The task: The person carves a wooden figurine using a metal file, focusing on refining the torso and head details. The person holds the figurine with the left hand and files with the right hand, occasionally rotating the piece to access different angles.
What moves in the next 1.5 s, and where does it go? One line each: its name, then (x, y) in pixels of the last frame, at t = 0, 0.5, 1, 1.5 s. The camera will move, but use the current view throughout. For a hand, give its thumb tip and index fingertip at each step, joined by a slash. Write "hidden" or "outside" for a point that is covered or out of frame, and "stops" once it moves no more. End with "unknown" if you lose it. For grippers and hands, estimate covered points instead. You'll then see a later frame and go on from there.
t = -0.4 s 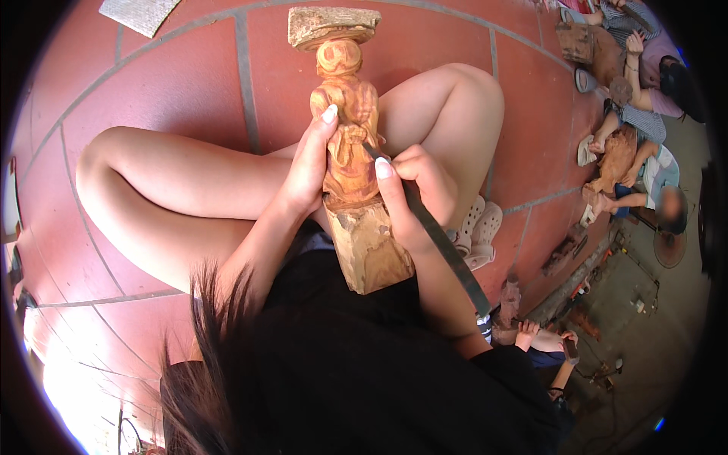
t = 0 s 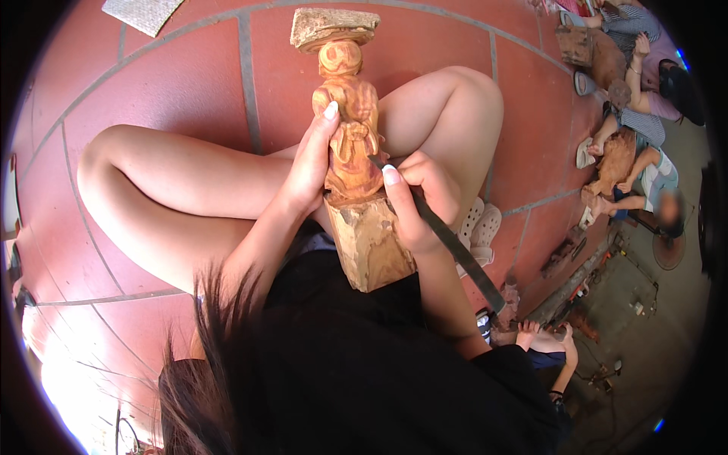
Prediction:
long flat metal file: (444, 234) (440, 226) (444, 209) (497, 192)
left hand: (332, 108)/(364, 116) (335, 107)/(360, 110) (317, 101)/(364, 115) (300, 98)/(365, 108)
right hand: (385, 170)/(398, 182) (390, 163)/(401, 178) (441, 167)/(406, 140) (520, 151)/(460, 84)

